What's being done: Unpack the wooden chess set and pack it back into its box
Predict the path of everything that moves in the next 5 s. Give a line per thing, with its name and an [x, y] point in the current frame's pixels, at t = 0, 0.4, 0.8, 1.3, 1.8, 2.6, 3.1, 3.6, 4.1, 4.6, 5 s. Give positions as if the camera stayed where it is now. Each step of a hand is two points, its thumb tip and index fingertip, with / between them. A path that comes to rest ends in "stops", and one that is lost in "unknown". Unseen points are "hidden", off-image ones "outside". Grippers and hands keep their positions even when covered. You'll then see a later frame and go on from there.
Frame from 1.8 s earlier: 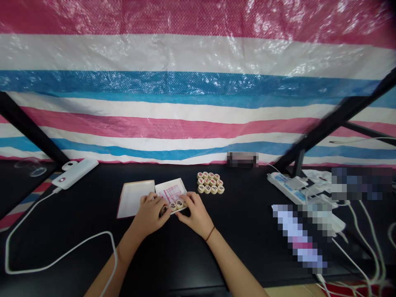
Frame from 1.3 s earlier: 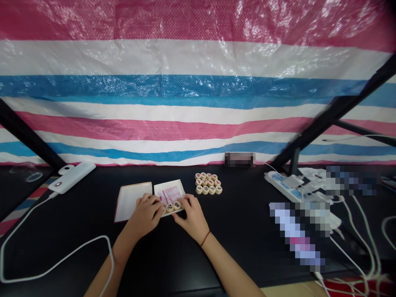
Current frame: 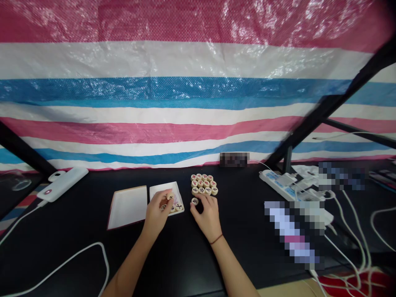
round wooden piece, black character: [164, 209] [164, 209] [164, 209] [164, 209] [164, 209] [164, 208] [170, 197] [179, 204] [210, 196] [204, 198] [203, 197]
left hand: [172, 199]/[172, 192] [181, 209]/[183, 201] [166, 210]/[163, 202] [163, 215]/[163, 204] [165, 216]/[163, 209] [165, 205]/[164, 207] [170, 200]/[168, 198] [178, 207]/[180, 200] [178, 207]/[178, 198] [174, 213]/[175, 198] [175, 212]/[176, 205]
right hand: [194, 202]/[194, 197] [191, 205]/[189, 197] [196, 203]/[195, 201] [196, 200]/[197, 198] [179, 214]/[180, 201] [179, 215]/[181, 199] [204, 198]/[204, 192] [190, 209]/[191, 202] [209, 197]/[210, 192] [204, 202]/[205, 200] [194, 205]/[193, 204]

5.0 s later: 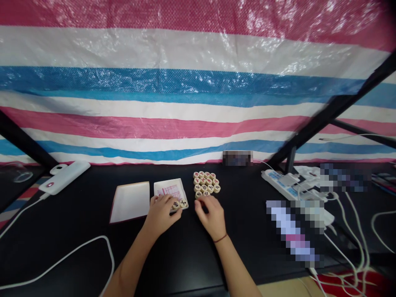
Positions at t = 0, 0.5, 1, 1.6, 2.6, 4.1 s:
round wooden piece, black character: [176, 205] [176, 206] [187, 202] [215, 197] stops
left hand: [178, 208]/[179, 202] [176, 205]/[180, 206] [182, 203]/[186, 200] [180, 201]/[182, 196] [177, 209]/[180, 200] [187, 204]/[192, 201]
right hand: [197, 201]/[197, 201] [182, 209]/[182, 201] [188, 206]/[187, 200] [216, 199]/[215, 196] [214, 198]/[217, 197] [191, 208]/[189, 199]

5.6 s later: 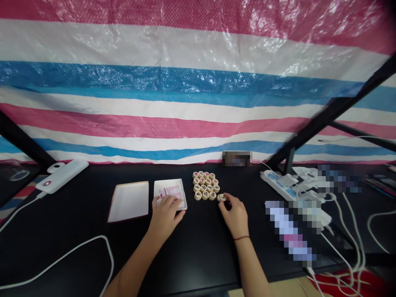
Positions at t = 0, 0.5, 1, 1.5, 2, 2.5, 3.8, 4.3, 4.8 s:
white box tray: [170, 196] [169, 194] [170, 196] [170, 195] [170, 195] [171, 187] stops
red-edged box lid: [129, 201] [129, 201] [129, 201] [129, 201] [129, 201] [137, 192] stops
folded paper chessboard: [171, 193] [171, 193] [169, 196] [181, 190] [212, 216] stops
left hand: [181, 208]/[183, 203] [180, 209]/[183, 206] [156, 193]/[161, 189] [154, 193]/[160, 188] [157, 212]/[158, 201] [161, 203]/[163, 197] [175, 212]/[173, 222] [175, 214]/[172, 224] [173, 210]/[178, 206]
right hand: [222, 199]/[223, 194] [218, 198]/[220, 196] [172, 194]/[168, 189] [185, 191]/[183, 188] [212, 216]/[213, 208] [207, 213]/[203, 212] [177, 207]/[180, 214] [177, 208]/[181, 215] [206, 209]/[206, 216]

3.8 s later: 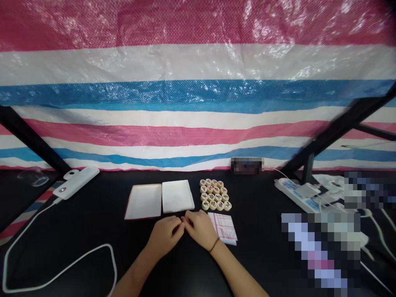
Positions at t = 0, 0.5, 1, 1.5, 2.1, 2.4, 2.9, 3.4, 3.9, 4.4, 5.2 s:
white box tray: [178, 196] [178, 196] [178, 196] [178, 205] [180, 211] stops
folded paper chessboard: [223, 227] [223, 227] [220, 227] [218, 231] [186, 222] [177, 213] [177, 214] [178, 214] [182, 217] stops
round wooden piece, red character: [202, 182] [202, 182] [202, 182] [202, 182] [202, 182] [202, 182] [202, 182] [202, 182] [202, 182] [201, 182] [189, 196]
left hand: [181, 222]/[179, 234] [181, 225]/[179, 235] [179, 220]/[185, 217] [177, 222]/[181, 222] [164, 215]/[165, 205] [162, 217]/[167, 204] [163, 218]/[168, 208] [165, 218]/[169, 206] [169, 219]/[172, 210] [175, 220]/[178, 210] [182, 231]/[179, 232]
right hand: [184, 217]/[187, 225] [184, 218]/[188, 226] [214, 221]/[215, 229] [221, 227]/[219, 218] [188, 217]/[183, 212] [179, 212]/[177, 199] [179, 207]/[178, 206] [177, 211]/[177, 208] [190, 197]/[187, 193] [200, 182]/[201, 181] [188, 197]/[185, 191]

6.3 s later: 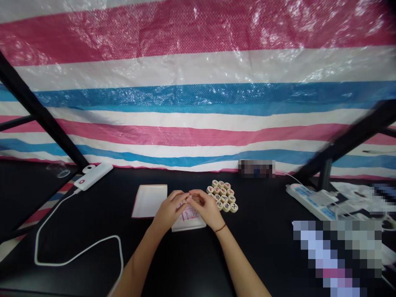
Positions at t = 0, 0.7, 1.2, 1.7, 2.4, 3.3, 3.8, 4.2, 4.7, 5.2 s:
round wooden piece, red character: [188, 198] [179, 200] [180, 201] [179, 202] hidden hidden hidden [180, 198] [175, 203] [178, 205]
left hand: [185, 202]/[188, 195] [177, 202]/[178, 195] [176, 208]/[181, 195] [178, 207]/[181, 197] [177, 204]/[181, 196] [177, 203]/[181, 196] [176, 203]/[181, 197] [177, 203]/[181, 196] [177, 204]/[177, 196] [176, 208]/[176, 197]
right hand: [188, 199]/[188, 193] [187, 203]/[181, 199] [185, 206]/[181, 203] [183, 206]/[178, 203] [255, 181]/[256, 169] [257, 179]/[261, 169] [259, 180]/[265, 170] [238, 174]/[234, 171] [210, 180]/[212, 180] [212, 185]/[211, 179]

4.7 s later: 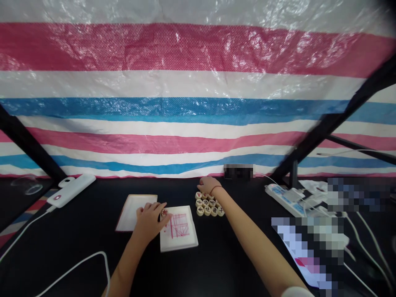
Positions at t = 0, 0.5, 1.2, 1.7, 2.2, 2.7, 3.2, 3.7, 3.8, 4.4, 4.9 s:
round wooden piece, red character: [202, 186] [201, 185] [183, 203] [183, 200] [182, 205] [175, 214] [173, 215] [173, 214] [173, 214] [175, 212] [179, 217]
round wooden piece, red character: [209, 189] [209, 189] [209, 189] [209, 189] [209, 189] [209, 189] [209, 187] [208, 185] [208, 184] [186, 204] [187, 207]
left hand: [166, 214]/[166, 205] [166, 218]/[166, 207] [174, 215]/[175, 197] [175, 214]/[177, 213] [173, 216]/[177, 211] [171, 218]/[177, 208] [176, 218]/[178, 207] [174, 216]/[178, 210] [174, 217]/[178, 211] [179, 212]/[183, 206] [179, 219]/[181, 210]
right hand: [199, 187]/[200, 186] [200, 191]/[199, 186] [180, 206]/[180, 199] [181, 200]/[183, 198] [182, 210]/[178, 203] [178, 218]/[175, 213] [207, 187]/[207, 185] [207, 193]/[207, 189] [207, 190]/[207, 186] [185, 203]/[185, 198] [186, 207]/[186, 204]

